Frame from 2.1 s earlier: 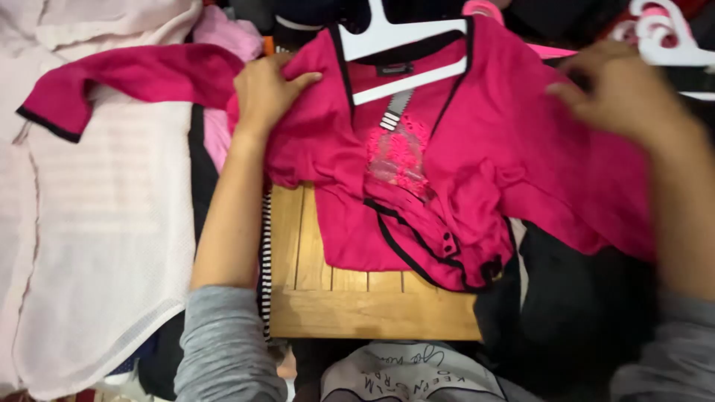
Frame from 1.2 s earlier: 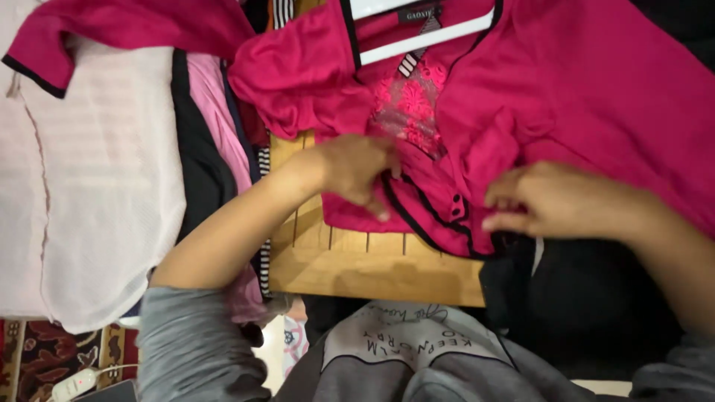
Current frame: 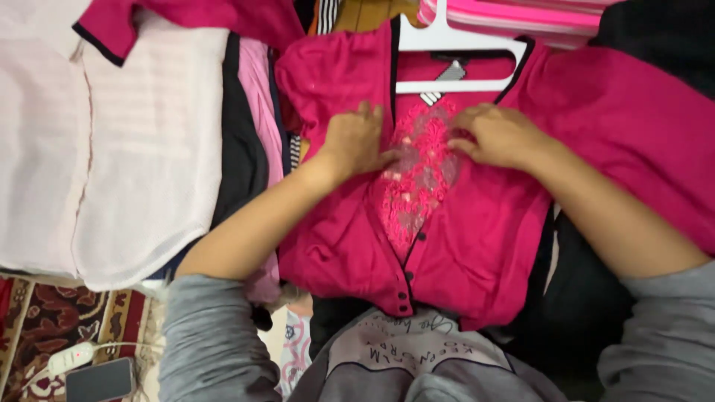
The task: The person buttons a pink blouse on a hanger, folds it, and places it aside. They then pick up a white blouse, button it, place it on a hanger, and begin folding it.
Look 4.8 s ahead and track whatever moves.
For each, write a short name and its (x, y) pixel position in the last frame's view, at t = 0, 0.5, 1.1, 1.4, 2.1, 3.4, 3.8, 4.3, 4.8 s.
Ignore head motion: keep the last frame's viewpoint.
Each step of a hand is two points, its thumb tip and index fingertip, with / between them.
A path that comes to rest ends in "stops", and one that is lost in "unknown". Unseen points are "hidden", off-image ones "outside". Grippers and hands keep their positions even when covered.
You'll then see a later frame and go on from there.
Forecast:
pink blouse with black trim: (425, 184) (420, 174) (420, 175) (415, 173) (416, 171) (417, 161) stops
left hand: (402, 160)/(376, 115) (367, 77)/(373, 79) (373, 97)/(380, 73) (399, 203)/(404, 190) (392, 187)/(407, 176) (407, 174)/(410, 170) (407, 170)/(410, 165) stops
right hand: (451, 147)/(450, 132) (495, 170)/(497, 161) (463, 121)/(461, 111) (430, 208)/(426, 200) (427, 197)/(426, 194) (424, 175)/(418, 172) (421, 170)/(414, 168) (425, 164)/(418, 160) (424, 159)/(414, 152)

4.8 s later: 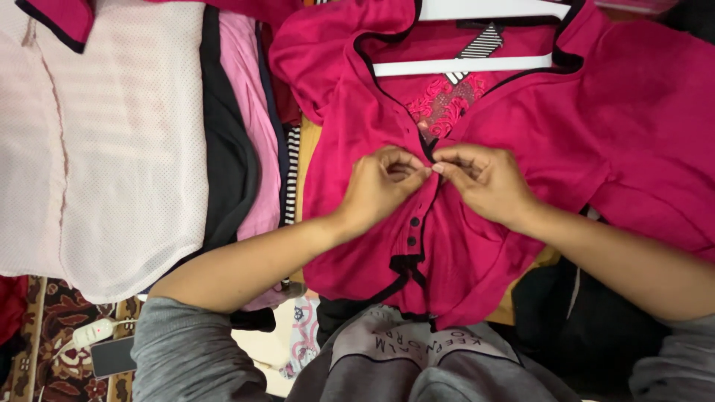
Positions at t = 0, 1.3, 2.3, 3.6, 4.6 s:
left hand: (425, 175)/(422, 169) (417, 170)/(416, 166) (399, 169)/(397, 168) (428, 142)/(433, 138) (433, 139)/(434, 126)
right hand: (443, 164)/(431, 156) (436, 172)/(430, 160) (448, 173)/(447, 167) (445, 144)/(439, 132) (440, 137)/(437, 122)

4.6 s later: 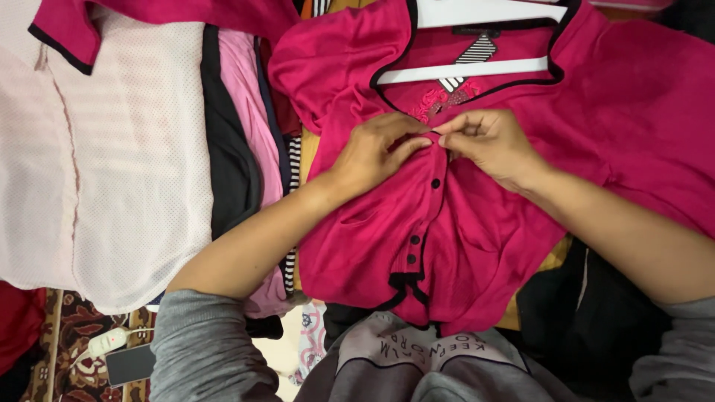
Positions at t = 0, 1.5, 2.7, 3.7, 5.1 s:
left hand: (430, 144)/(431, 132) (418, 151)/(420, 145) (408, 166)/(412, 161) (416, 124)/(424, 111) (419, 123)/(427, 115)
right hand: (439, 142)/(435, 127) (436, 155)/(425, 150) (435, 170)/(438, 170) (436, 113)/(436, 102) (435, 128)/(430, 114)

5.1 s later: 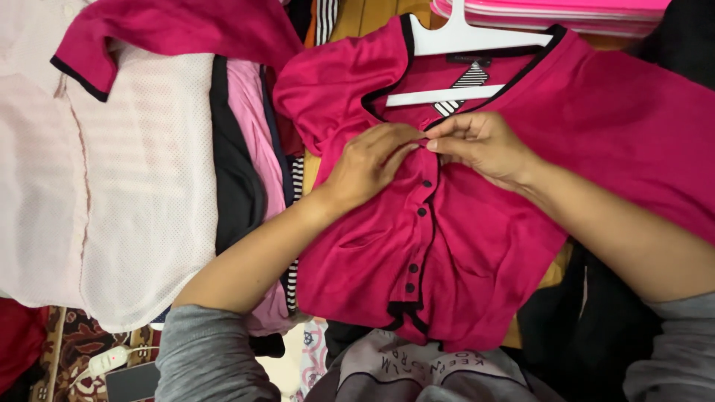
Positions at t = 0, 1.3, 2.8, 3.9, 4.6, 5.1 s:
pink blouse with black trim: (433, 188) (435, 188) (437, 181) (428, 180) (428, 162) (432, 170)
white plastic hanger: (464, 45) (464, 45) (466, 41) (457, 23) outside outside
left hand: (415, 145)/(423, 138) (416, 154)/(418, 149) (336, 58)/(336, 41) (302, 33)/(303, 7) (248, 31)/(227, 1) (75, 11)/(60, 8)
right hand: (432, 149)/(426, 136) (428, 148)/(422, 140) (541, 21)/(540, 18) (486, 51)/outside outside outside

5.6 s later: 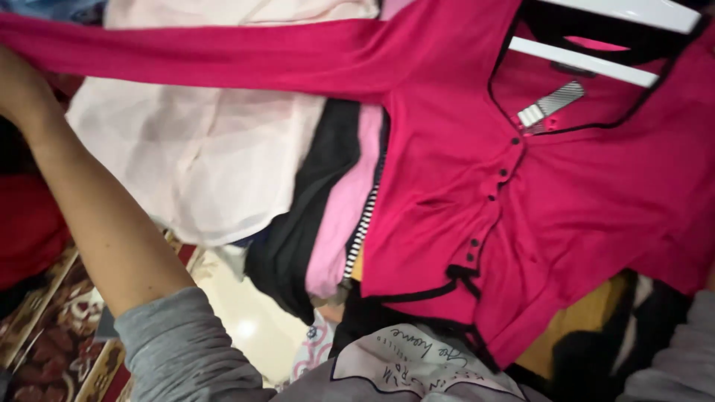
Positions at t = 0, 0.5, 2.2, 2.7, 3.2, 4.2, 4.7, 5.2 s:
pink blouse with black trim: (503, 183) (490, 172) (462, 181) (506, 179) (497, 187) (498, 163) (525, 154) (485, 164)
white plastic hanger: (569, 56) (551, 60) (556, 75) stops

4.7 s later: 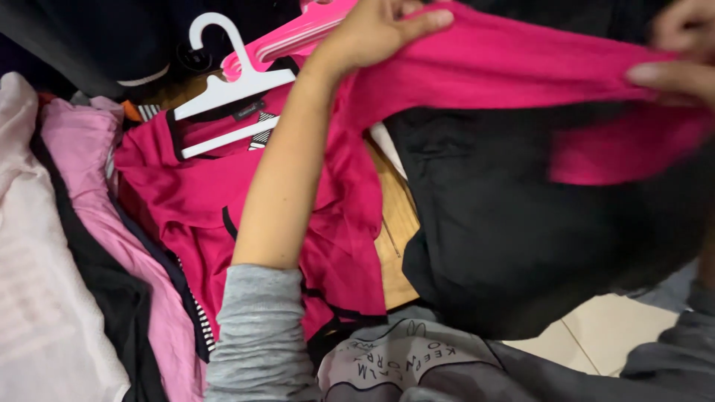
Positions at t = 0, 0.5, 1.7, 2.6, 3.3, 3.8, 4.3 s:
pink blouse with black trim: (229, 201) (261, 200) (278, 222) (291, 216) (288, 214) (295, 230) (293, 220)
left hand: (452, 17)/(414, 19) (481, 40)/(481, 30) (164, 53)/(172, 64) (226, 190)/(224, 146) (215, 265)/(180, 247) (247, 300)/(240, 294) (325, 312)/(314, 286)
right hand: (625, 74)/(664, 57) outside (389, 90)/(401, 87) (315, 120)/(316, 105) (400, 222)/(371, 212) (401, 251)/(391, 242) (350, 322)/(346, 289)

